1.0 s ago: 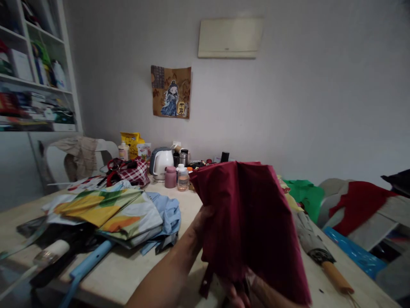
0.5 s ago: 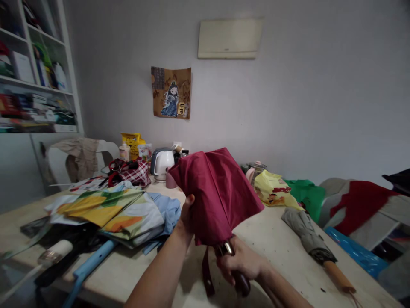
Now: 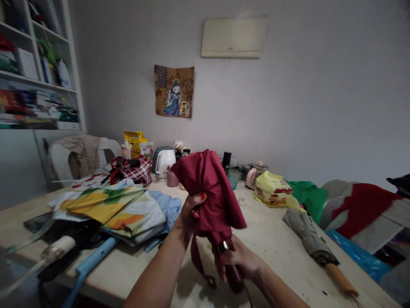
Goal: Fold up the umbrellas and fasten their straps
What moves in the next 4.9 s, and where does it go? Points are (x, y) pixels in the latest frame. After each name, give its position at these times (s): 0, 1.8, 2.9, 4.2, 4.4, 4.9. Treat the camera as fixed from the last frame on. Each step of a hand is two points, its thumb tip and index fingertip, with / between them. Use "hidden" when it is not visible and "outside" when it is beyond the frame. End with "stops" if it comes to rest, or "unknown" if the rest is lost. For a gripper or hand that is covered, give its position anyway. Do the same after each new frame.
maroon folding umbrella: (213, 210) (254, 239) (251, 234) (241, 223) (246, 229) (250, 232)
left hand: (207, 194)/(209, 191) (250, 247)/(265, 238) (252, 248)/(259, 233) (254, 236)/(244, 216) (257, 245)/(252, 224) (261, 255)/(261, 223)

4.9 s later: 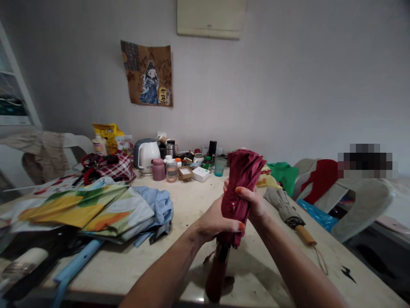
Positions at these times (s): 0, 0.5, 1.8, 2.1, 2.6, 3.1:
maroon folding umbrella: (234, 211) (243, 218) (240, 220) (240, 221) (224, 208) (220, 205)
left hand: (244, 229)/(243, 202) (222, 216)/(219, 210) (228, 217)/(246, 206) (248, 241)/(253, 209) (233, 219)/(236, 204) (230, 214)/(230, 197)
right hand: (236, 188)/(230, 181) (244, 185)/(236, 183) (243, 187)/(240, 184) (241, 193)/(237, 184) (234, 207)/(231, 212) (243, 204)/(247, 211)

